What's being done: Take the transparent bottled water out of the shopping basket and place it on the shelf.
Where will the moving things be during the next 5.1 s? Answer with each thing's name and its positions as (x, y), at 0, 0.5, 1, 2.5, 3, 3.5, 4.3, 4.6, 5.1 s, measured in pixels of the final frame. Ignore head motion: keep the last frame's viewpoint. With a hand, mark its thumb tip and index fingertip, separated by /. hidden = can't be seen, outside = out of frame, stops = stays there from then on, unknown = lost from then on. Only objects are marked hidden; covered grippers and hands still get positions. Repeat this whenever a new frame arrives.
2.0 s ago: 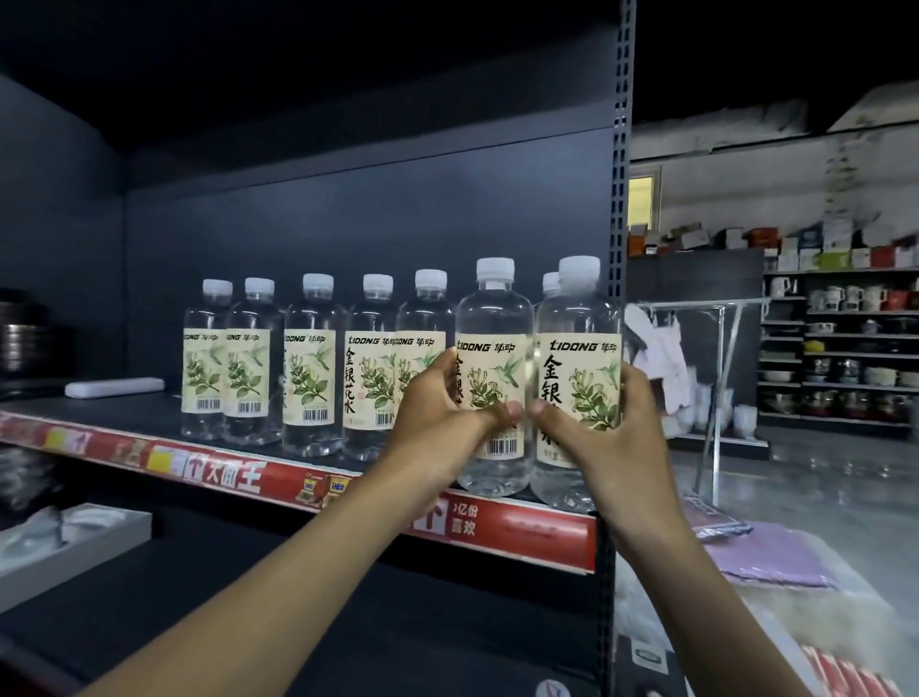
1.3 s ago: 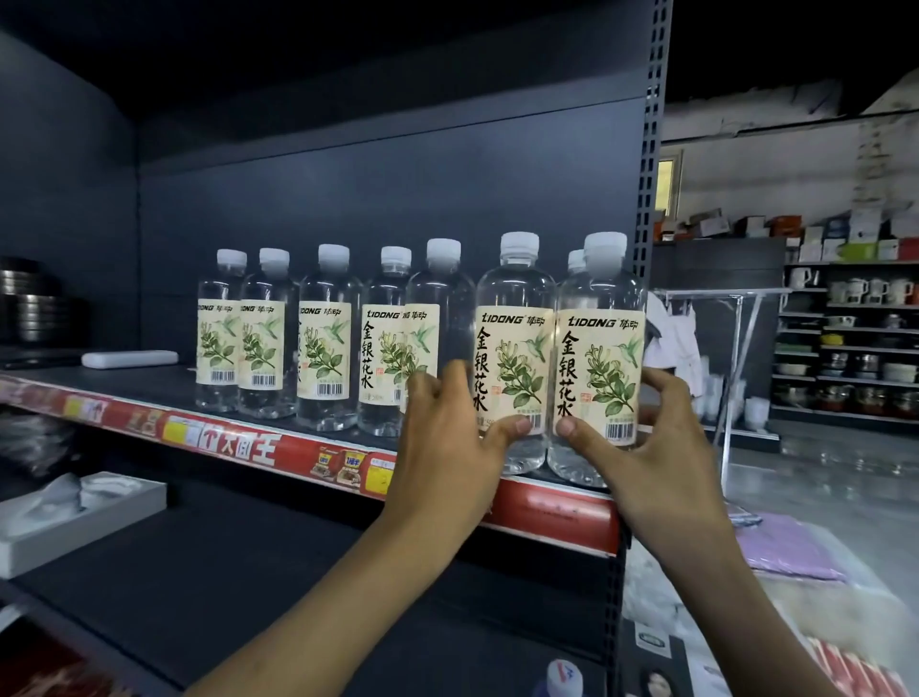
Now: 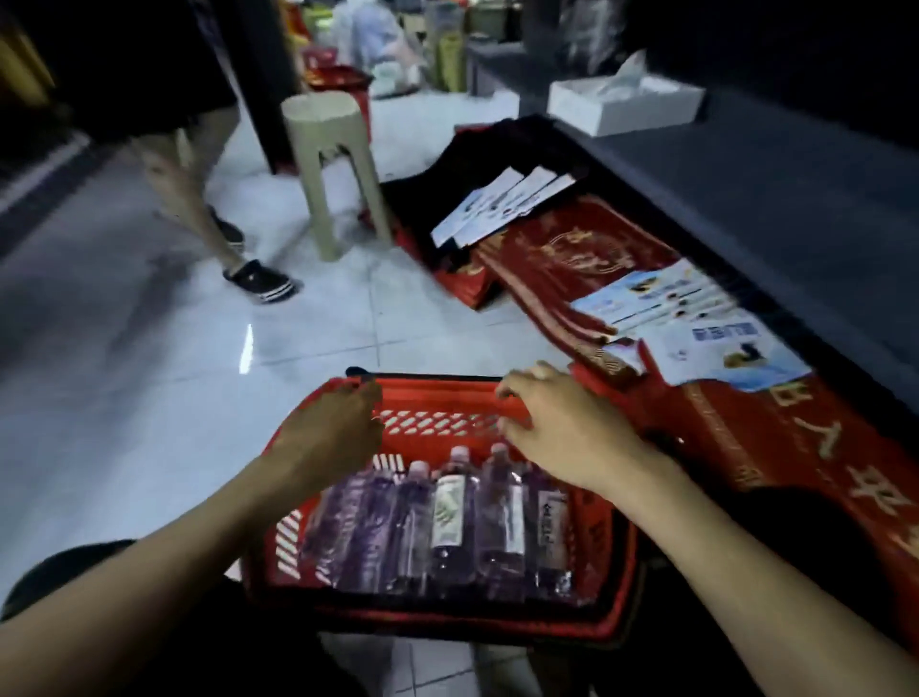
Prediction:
clear water bottle with cream floral label: (335, 520) (338, 492) (369, 492) (424, 447) (524, 309) hidden hidden hidden hidden
clear water bottle with cream floral label: (501, 517) (492, 504) (491, 507) (480, 455) (613, 346) hidden hidden hidden hidden
left hand: (383, 419)/(381, 397) (351, 488)/(333, 496) (394, 511)/(376, 512) (435, 470)/(416, 444) (538, 387)/(542, 328) unknown
right hand: (498, 415)/(497, 393) (465, 509)/(496, 461) (455, 547)/(509, 469) (467, 443)/(469, 444) (575, 356)/(603, 310) unknown

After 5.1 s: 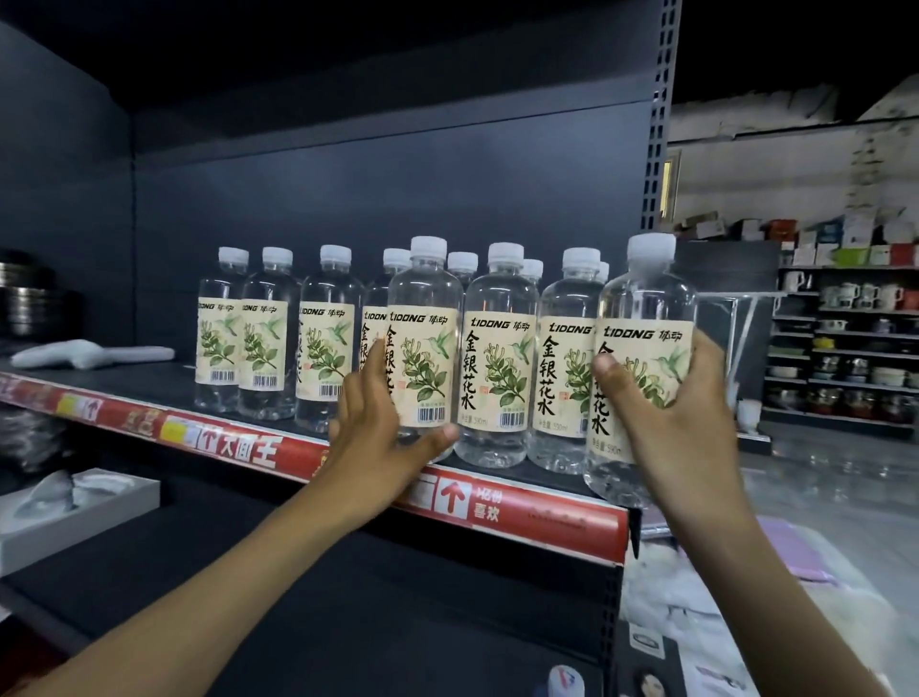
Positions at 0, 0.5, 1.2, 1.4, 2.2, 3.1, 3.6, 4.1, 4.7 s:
clear water bottle with cream floral label: (642, 371) (594, 367) (559, 364) stops
left hand: (463, 415)/(381, 328) (439, 409)/(371, 338) (421, 427)/(370, 353) (361, 470)/(320, 389) unknown
right hand: (592, 349)/(666, 305) (541, 393)/(623, 334) (509, 421)/(607, 341) (516, 457)/(586, 372) outside unknown

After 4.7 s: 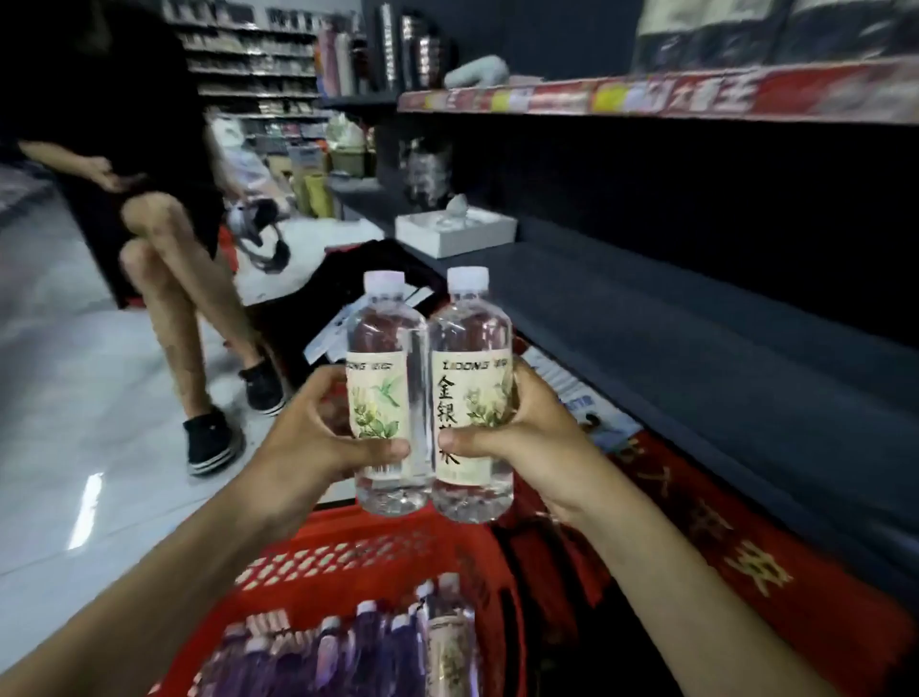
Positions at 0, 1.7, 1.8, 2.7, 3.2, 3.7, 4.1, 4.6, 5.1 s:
clear water bottle with cream floral label: (388, 395) outside outside outside outside hidden hidden hidden hidden
clear water bottle with cream floral label: (471, 395) hidden hidden outside outside hidden hidden hidden hidden
clear water bottle with cream floral label: (449, 647) (449, 647) (449, 647) (449, 647) (449, 647) (449, 647) (449, 647) (449, 647) (423, 658)
left hand: (408, 460)/(382, 383) outside outside outside outside (474, 257)/(471, 190) (203, 577)/(202, 541) outside (365, 682)/(359, 651)

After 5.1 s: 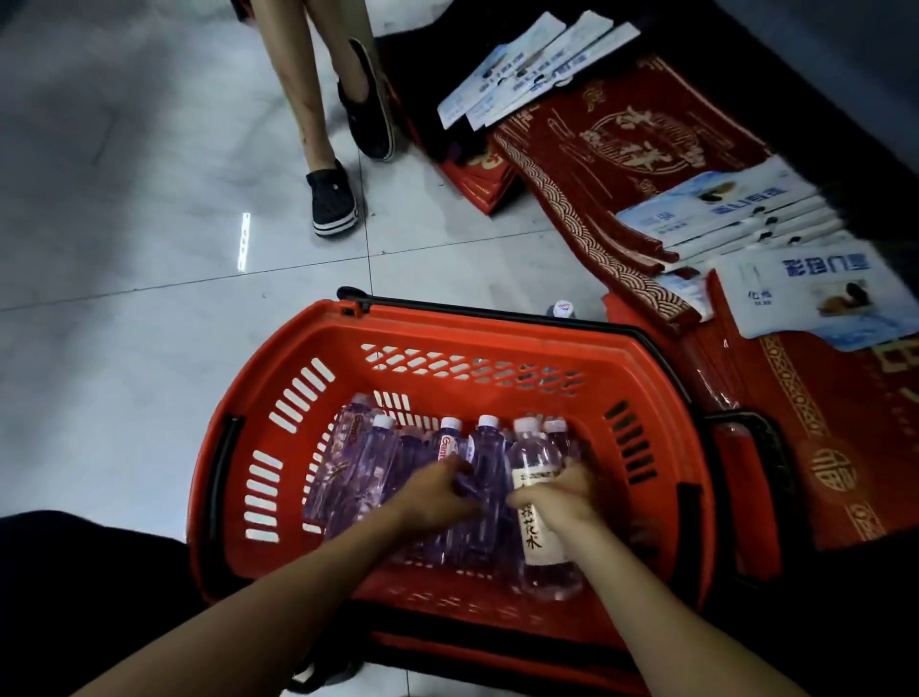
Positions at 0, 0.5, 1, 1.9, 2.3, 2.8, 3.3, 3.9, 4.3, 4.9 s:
clear water bottle with cream floral label: (540, 507) (492, 370) hidden hidden hidden hidden hidden hidden hidden hidden
left hand: (477, 509)/(471, 473) (509, 460)/(490, 366) unknown
right hand: (506, 504)/(530, 482) (474, 377)/(503, 307) unknown

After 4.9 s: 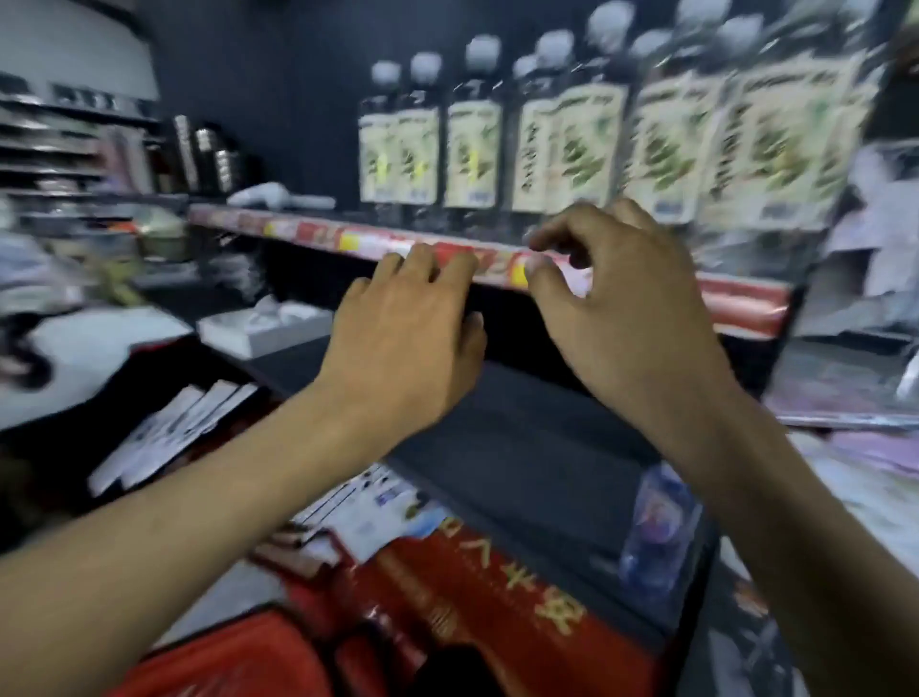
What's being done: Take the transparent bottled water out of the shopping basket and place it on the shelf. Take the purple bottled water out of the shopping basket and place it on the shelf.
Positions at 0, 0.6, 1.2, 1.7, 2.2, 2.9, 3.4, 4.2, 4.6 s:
purple Ganten water bottle: hidden outside outside outside outside (421, 486) (526, 464) stops
purple Ganten water bottle: hidden outside outside outside outside (478, 479) (568, 482) (575, 489) (575, 489)
purple Ganten water bottle: (659, 532) (659, 532) (659, 532) (659, 532) (659, 532) (659, 532) (659, 532) (659, 522) (639, 510)
left hand: (477, 313)/(469, 254) outside outside outside outside (434, 538)/(429, 474) (530, 506)/(527, 455) (529, 508)/(522, 453) (531, 506)/(521, 450)
right hand: (536, 247)/(532, 237) outside outside outside outside (468, 502)/(474, 457) (555, 496)/(580, 450) (619, 562)/(660, 525) (595, 547)/(642, 516)

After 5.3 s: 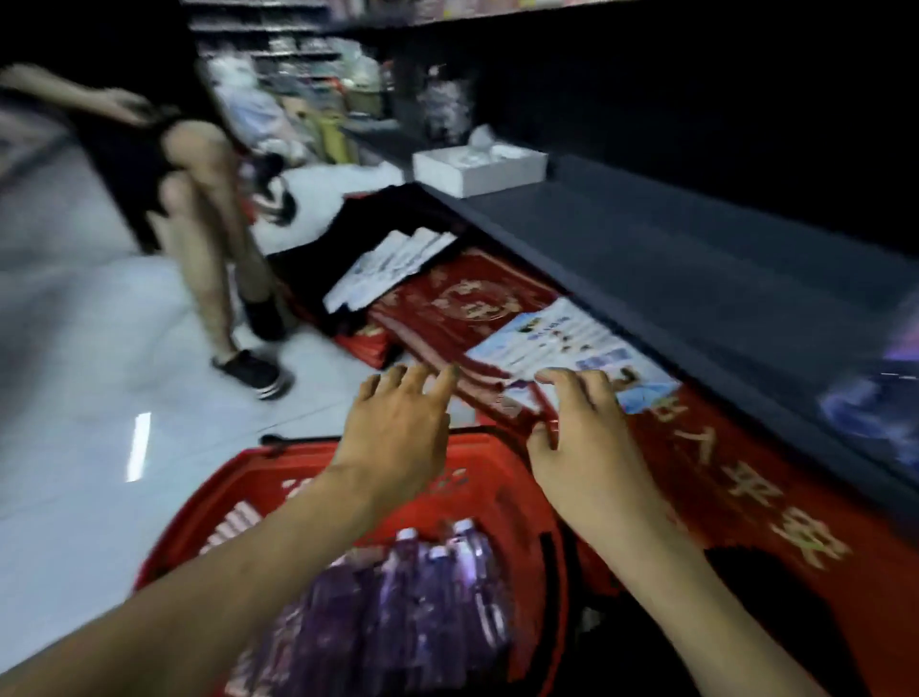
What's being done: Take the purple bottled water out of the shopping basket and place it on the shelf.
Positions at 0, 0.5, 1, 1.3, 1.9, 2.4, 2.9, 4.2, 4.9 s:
purple Ganten water bottle: hidden (300, 632) (318, 618) (343, 613) (331, 616) (369, 505) (564, 307) (785, 258) (754, 262)
purple Ganten water bottle: (407, 592) (407, 592) (402, 597) (402, 595) (392, 620) (429, 513) (609, 314) (813, 289) (805, 290)
left hand: (439, 426)/(450, 372) (268, 555)/(261, 547) (306, 633)/(313, 624) (344, 631)/(346, 622) (340, 644)/(341, 602) (372, 530)/(383, 491) (562, 340)/(555, 293) (746, 291)/(760, 257) (451, 363)/(466, 311)
right hand: (537, 423)/(537, 370) (374, 543)/(376, 519) (375, 597)/(394, 606) (379, 609)/(396, 593) (383, 661)/(389, 633) (407, 554)/(423, 512) (583, 363)/(606, 312) (757, 328)/(853, 301) (531, 376)/(533, 328)

